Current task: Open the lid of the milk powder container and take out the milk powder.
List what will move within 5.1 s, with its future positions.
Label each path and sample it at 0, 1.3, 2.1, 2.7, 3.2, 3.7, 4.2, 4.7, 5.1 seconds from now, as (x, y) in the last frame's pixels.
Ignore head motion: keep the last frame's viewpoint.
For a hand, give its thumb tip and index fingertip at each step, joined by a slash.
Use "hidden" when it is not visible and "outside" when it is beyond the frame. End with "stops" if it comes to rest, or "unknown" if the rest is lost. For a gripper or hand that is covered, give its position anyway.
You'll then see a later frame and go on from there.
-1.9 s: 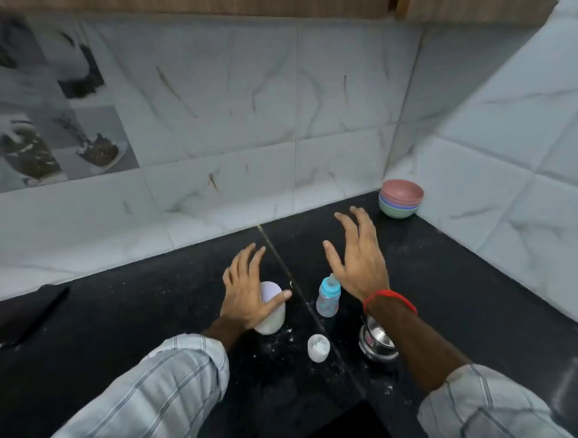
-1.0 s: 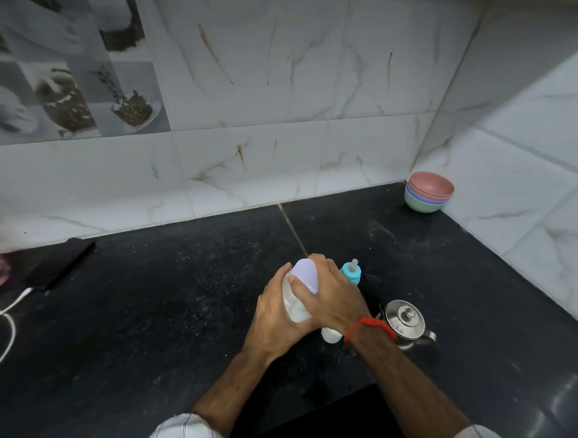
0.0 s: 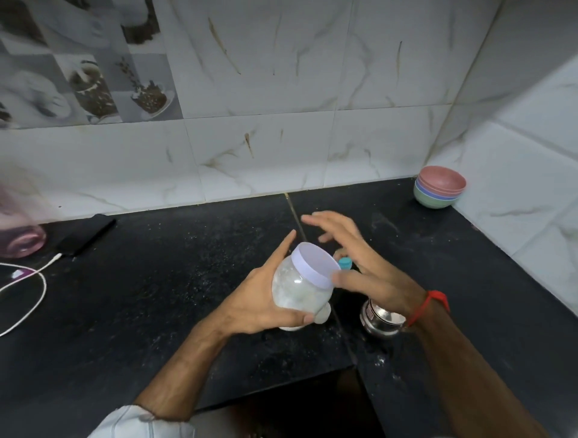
clear milk powder jar: (300, 289) (197, 258) (254, 284) (278, 289) (271, 279) (276, 283) (270, 278) (275, 284) (267, 287)
lavender jar lid: (315, 265) (249, 307) hidden hidden hidden hidden hidden hidden hidden
pale green measuring scoop: hidden (212, 251) hidden hidden (298, 271) (293, 270) (289, 269) (297, 286) (319, 280)
left hand: (312, 323)/(297, 235) (218, 296)/(204, 229) (270, 329)/(266, 246) (295, 334)/(280, 250) (285, 324)/(265, 245) (291, 324)/(273, 243) (285, 318)/(260, 238) (290, 326)/(266, 243) (280, 326)/(256, 249)
right hand: (323, 272)/(305, 222) (240, 323)/(258, 313) (271, 285)/(277, 278) (292, 298)/(297, 299) (314, 272)/(315, 278) (292, 284)/(298, 288) (307, 269)/(309, 273) (316, 285)/(319, 296) (338, 288)/(338, 296)

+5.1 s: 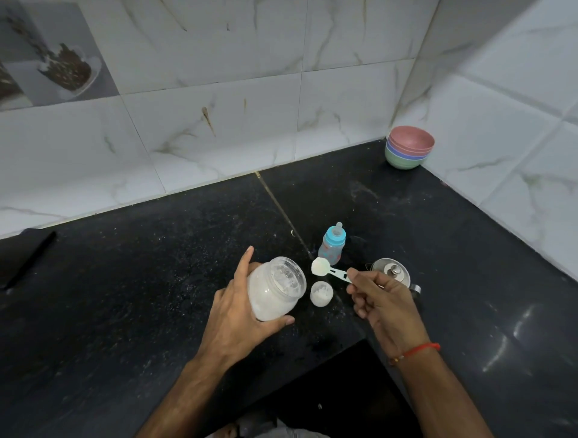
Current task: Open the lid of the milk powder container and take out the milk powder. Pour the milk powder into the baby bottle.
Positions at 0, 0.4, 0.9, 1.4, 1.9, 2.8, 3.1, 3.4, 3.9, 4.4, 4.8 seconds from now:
clear milk powder jar: (275, 289) (265, 297) (265, 294) (269, 293) (266, 292) (232, 272) stops
pale green measuring scoop: (329, 269) (329, 284) (332, 287) (332, 285) (328, 275) (235, 261) stops
clear baby bottle: (331, 251) (331, 251) (331, 251) (331, 251) (331, 251) (331, 251) (331, 251) (331, 251) (331, 251) (328, 252) (300, 265)
blue bottle cap with teat: (335, 234) (335, 234) (335, 234) (335, 234) (335, 234) (335, 234) (335, 234) (335, 234) (335, 234) (334, 232) (312, 238)
left hand: (294, 325)/(249, 246) (285, 332)/(239, 254) (285, 329)/(237, 251) (287, 329)/(243, 250) (286, 326)/(241, 252) (258, 296)/(225, 256) (258, 291)/(226, 256) (240, 296)/(205, 260) (264, 300)/(250, 270) (321, 294)/(319, 262) (321, 269)/(300, 247)
right hand: (348, 274)/(349, 281) (339, 296)/(340, 299) (342, 306)/(343, 303) (344, 305)/(344, 303) (343, 288)/(342, 287) (282, 300)/(279, 298) (246, 334)/(257, 293) (247, 332)/(254, 291) (326, 262)/(331, 248) (328, 240)/(338, 225) (300, 254)/(303, 232)

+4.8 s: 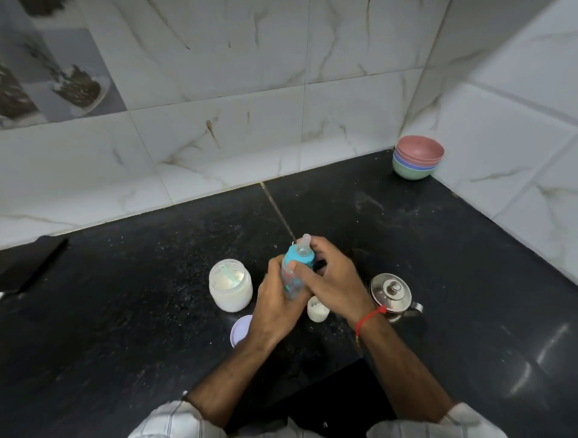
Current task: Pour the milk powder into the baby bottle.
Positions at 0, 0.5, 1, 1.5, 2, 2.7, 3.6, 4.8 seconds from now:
small translucent cup: (317, 310) (317, 310) (317, 310) (317, 310) (317, 310) (329, 283) (332, 295) (309, 272)
clear baby bottle: (293, 280) (288, 306) (273, 294) (247, 305) (248, 305) (275, 305) (279, 309) (298, 304)
blue bottle cap with teat: (301, 253) (293, 278) (302, 257) (285, 335) (280, 343) stops
left hand: (314, 285)/(294, 261) (300, 316)/(301, 283) (288, 310)/(280, 286) (269, 314)/(251, 293) (270, 315)/(250, 290) (292, 318)/(278, 292) (294, 323)/(279, 294) (318, 313)/(303, 282)
right hand: (290, 269)/(295, 246) (278, 297)/(273, 264) (296, 262)/(306, 239) (273, 338)/(289, 313) (306, 313)/(334, 291) (318, 296)/(328, 271) (321, 306)/(332, 277) (316, 292)/(292, 270)

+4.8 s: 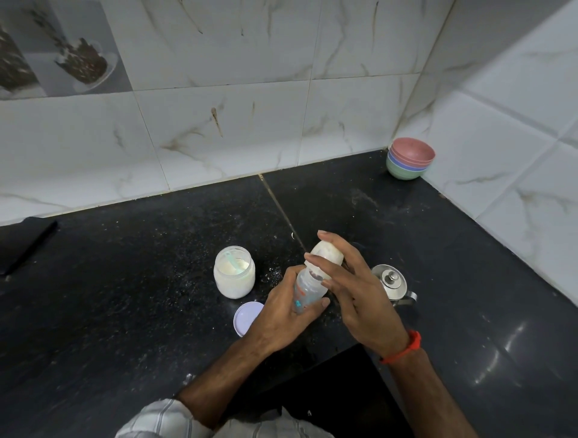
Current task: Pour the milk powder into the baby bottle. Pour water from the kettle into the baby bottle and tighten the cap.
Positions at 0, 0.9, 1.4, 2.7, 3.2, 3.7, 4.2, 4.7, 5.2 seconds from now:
small translucent cup: (326, 256) (330, 253) (326, 255) (340, 251) (318, 280) (316, 286) stops
clear baby bottle: (308, 289) (311, 287) (310, 286) (307, 284) (285, 273) (287, 277) (305, 283) (324, 290) (339, 292)
small steel kettle: (391, 284) (391, 284) (391, 284) (391, 284) (391, 284) (391, 284) (390, 286) (405, 289) (420, 272)
left hand: (327, 297)/(313, 268) (329, 295)/(316, 268) (329, 295)/(314, 268) (323, 294)/(312, 268) (296, 286)/(288, 262) (301, 286)/(287, 262) (319, 293)/(307, 269) (338, 301)/(325, 274) (352, 304)/(342, 276)
right hand: (328, 277)/(308, 254) (333, 274)/(313, 254) (330, 273)/(313, 252) (338, 264)/(342, 236) (305, 290)/(323, 275) (314, 286)/(330, 268) (410, 283)/(402, 300) (411, 281)/(407, 295) (414, 261)/(425, 276)

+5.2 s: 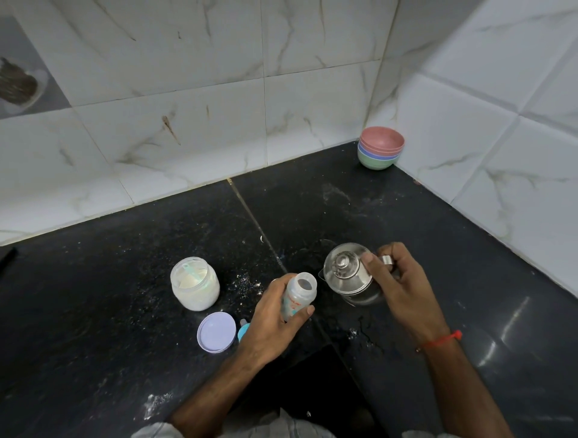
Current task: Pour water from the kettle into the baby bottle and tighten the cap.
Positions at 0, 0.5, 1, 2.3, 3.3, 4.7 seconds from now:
clear baby bottle: (298, 295) (292, 302) (282, 305) (284, 315) (287, 323) (259, 293)
small steel kettle: (350, 272) (320, 274) (300, 274) (306, 272) (314, 271) (344, 288)
left hand: (311, 307)/(301, 278) (304, 314)/(296, 283) (294, 317)/(287, 285) (296, 329)/(289, 297) (295, 338)/(293, 306) (274, 307)/(260, 279)
right hand: (364, 256)/(378, 272) (330, 255)/(352, 269) (311, 252)/(335, 266) (308, 252)/(333, 265) (308, 251)/(333, 263) (363, 278)/(368, 300)

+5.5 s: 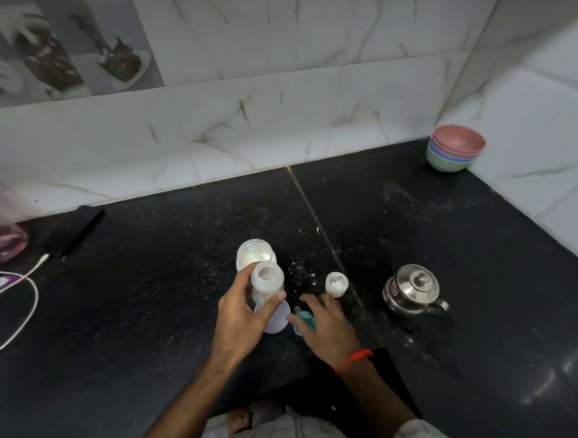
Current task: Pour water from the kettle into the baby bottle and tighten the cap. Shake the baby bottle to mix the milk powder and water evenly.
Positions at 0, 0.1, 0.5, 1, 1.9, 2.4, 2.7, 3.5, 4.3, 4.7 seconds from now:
clear baby bottle: (266, 283) (268, 284) (300, 294) (336, 299) (348, 294) (370, 303) (374, 297) (363, 316) (362, 299) (362, 297)
blue bottle cap with teat: (304, 321) (305, 320) (336, 283) (358, 277) (371, 273) (407, 284) (414, 278) (395, 289) (441, 244) (391, 263)
left hand: (283, 294)/(267, 266) (284, 296)/(268, 267) (314, 310)/(305, 276) (356, 318)/(349, 277) (369, 311)/(359, 269) (397, 317)/(386, 273) (401, 314)/(388, 272) (375, 325)/(380, 296) (365, 313)/(376, 272) (370, 306)/(372, 269)
right hand: (290, 315)/(301, 298) (293, 320)/(300, 306) (334, 296)/(337, 273) (350, 287)/(360, 267) (376, 288)/(380, 260) (389, 284)/(402, 255) (396, 289)/(394, 257) (386, 294)/(371, 264) (439, 247)/(435, 212) (379, 273)/(384, 238)

